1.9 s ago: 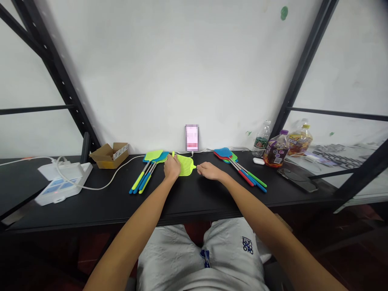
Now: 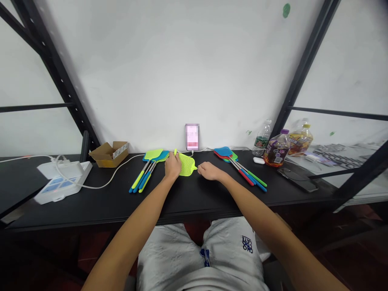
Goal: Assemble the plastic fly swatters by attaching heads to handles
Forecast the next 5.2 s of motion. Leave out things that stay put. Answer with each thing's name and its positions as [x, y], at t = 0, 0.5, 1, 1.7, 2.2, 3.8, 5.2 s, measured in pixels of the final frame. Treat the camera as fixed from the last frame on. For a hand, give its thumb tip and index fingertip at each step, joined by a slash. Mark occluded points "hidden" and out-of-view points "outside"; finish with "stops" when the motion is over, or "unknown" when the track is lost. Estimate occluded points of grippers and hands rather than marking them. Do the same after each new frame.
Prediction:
lime green swatter head: [186, 165] [186, 164] [186, 167] [185, 168] [187, 166] hidden [236, 146]
lime green handle grip: [175, 153] [175, 151] [176, 156] [175, 159] [176, 154] [191, 166] [194, 167]
metal swatter rod: [198, 168] [199, 168] [205, 170] [215, 172] [215, 173] hidden hidden
left hand: [177, 153]/[177, 156] [177, 153]/[177, 156] [178, 157]/[176, 160] [177, 160]/[175, 163] [179, 155]/[177, 158] [195, 165]/[190, 172] [198, 167]/[194, 172]

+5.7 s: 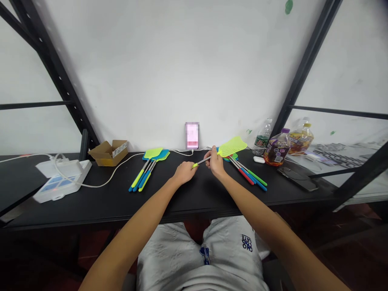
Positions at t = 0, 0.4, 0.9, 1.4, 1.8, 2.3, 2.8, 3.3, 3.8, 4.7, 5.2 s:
lime green swatter head: [233, 146] [233, 145] [186, 115] [153, 133] [153, 147] [154, 153] stops
lime green handle grip: [195, 166] [195, 166] [180, 157] [148, 159] hidden hidden hidden [143, 183] stops
metal swatter rod: [207, 158] [207, 158] [182, 143] [150, 149] [149, 158] [150, 162] hidden hidden hidden [151, 168] [151, 168]
blue swatter head: [224, 150] [224, 150] [224, 150] [224, 150] [224, 150] [226, 149] [225, 147] [219, 130] [220, 121] [226, 133] [229, 138]
blue handle grip: hidden hidden hidden hidden hidden hidden hidden [247, 172] hidden hidden [190, 165]
metal swatter rod: hidden hidden hidden hidden hidden hidden hidden [232, 151] [228, 146] [214, 151] [208, 153]
left hand: [198, 166]/[195, 171] [200, 166]/[196, 170] [184, 152]/[184, 154] [152, 158]/[150, 159] [150, 166]/[146, 165] [152, 168]/[146, 166] [154, 163]/[146, 163] [162, 159]/[160, 161] [168, 161]/[165, 162] [190, 171]/[187, 170] [187, 170]/[185, 173]
right hand: [215, 145]/[205, 158] [214, 145]/[206, 158] [208, 150]/[211, 155] [227, 160]/[234, 155] [230, 161]/[236, 156] [231, 161]/[235, 156] [231, 158]/[234, 155] [230, 149]/[228, 144] [224, 142]/[221, 140] unknown

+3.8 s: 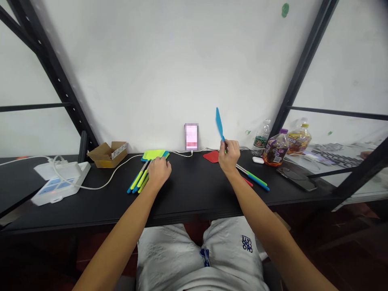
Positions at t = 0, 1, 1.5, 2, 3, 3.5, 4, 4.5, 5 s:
blue swatter head: [219, 123] [225, 134] [228, 139] [230, 140] [210, 133] [190, 155] [186, 163] stops
blue handle grip: hidden hidden [190, 166] [190, 165] [178, 156] [171, 153] [177, 156] stops
metal swatter rod: [227, 147] [214, 152] [207, 154] [209, 154] [216, 164] [204, 162] [200, 168] stops
left hand: [168, 162]/[165, 163] [190, 172]/[186, 171] [187, 171]/[184, 174] [188, 170]/[185, 173] [180, 164]/[179, 164] [175, 160]/[173, 161] stops

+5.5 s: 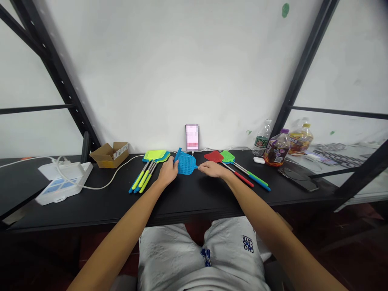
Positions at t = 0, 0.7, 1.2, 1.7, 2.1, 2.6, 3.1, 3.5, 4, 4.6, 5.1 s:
blue swatter head: [187, 164] [184, 163] [185, 164] [186, 164] [186, 164] [186, 165] [186, 165] [187, 165] [188, 165] [197, 140] [243, 138]
blue handle grip: [178, 156] [174, 155] [176, 156] [176, 156] [176, 156] [176, 157] [178, 157] [180, 157] [180, 157] [178, 155] [187, 164]
metal swatter rod: [201, 168] [199, 167] [199, 167] [200, 168] [200, 168] [200, 168] [200, 168] [201, 169] [201, 169] [211, 157] [210, 152]
left hand: [178, 161]/[176, 162] [176, 160]/[175, 161] [177, 161]/[175, 163] [178, 161]/[177, 164] [178, 161]/[177, 164] [178, 161]/[177, 165] [179, 161]/[178, 164] [180, 162]/[179, 164] [182, 162]/[180, 166] [179, 161]/[179, 163] [186, 168]/[183, 171]
right hand: [199, 168]/[206, 172] [197, 167]/[208, 170] [197, 168]/[208, 172] [197, 168]/[207, 172] [196, 169]/[207, 172] [196, 169]/[206, 173] [196, 171]/[205, 174] [196, 171]/[205, 175] [196, 171]/[205, 175] [205, 154]/[208, 162] [224, 142]/[214, 152]

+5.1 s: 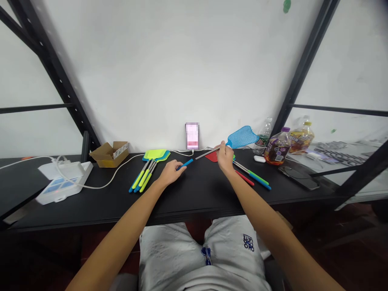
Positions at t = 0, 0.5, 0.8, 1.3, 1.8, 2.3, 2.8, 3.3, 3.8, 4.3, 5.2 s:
blue swatter head: [243, 137] [241, 137] [240, 136] [235, 138] [228, 140] [226, 141] [224, 141] [211, 132] [109, 118] [151, 138] [160, 154]
blue handle grip: [187, 163] [188, 164] [188, 166] [188, 166] [188, 166] [188, 166] [189, 166] [185, 163] [158, 161] hidden hidden
metal swatter rod: [210, 151] [210, 153] [210, 154] [208, 155] [204, 155] [203, 156] [202, 156] [194, 152] [140, 146] [151, 154] [156, 164]
red fly swatter: [234, 170] [234, 170] [234, 170] [234, 170] [234, 170] [234, 170] [234, 170] [234, 170] [233, 167] [232, 167] [228, 164]
left hand: [186, 167]/[183, 170] [187, 169]/[184, 172] [188, 170]/[185, 171] [188, 171]/[186, 172] [188, 170]/[185, 173] [188, 171]/[184, 174] [188, 171]/[184, 173] [186, 164]/[182, 169] [154, 153]/[152, 151] [154, 160]/[151, 161] [155, 168]/[149, 166]
right hand: [224, 141]/[214, 151] [222, 141]/[213, 150] [221, 141]/[213, 151] [217, 142]/[210, 152] [209, 145]/[205, 155] [207, 147]/[202, 157] [205, 149]/[202, 158] [201, 154]/[201, 162] [220, 161]/[224, 156] [222, 166]/[222, 161] [218, 164]/[217, 161]

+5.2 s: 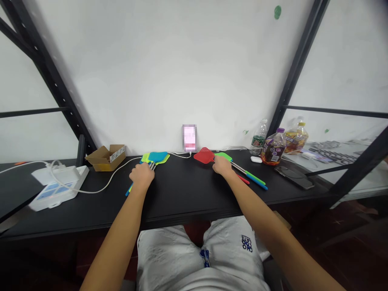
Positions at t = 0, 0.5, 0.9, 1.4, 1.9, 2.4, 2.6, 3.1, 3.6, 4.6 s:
red fly swatter: [224, 166] [221, 158] [219, 158] [216, 158] [217, 158] stops
left hand: [152, 171]/[146, 169] [160, 164]/[155, 163] [182, 170]/[180, 169] [191, 177]/[188, 173] [191, 176]/[189, 176] stops
right hand: [216, 165]/[215, 163] [212, 151]/[212, 154] unknown

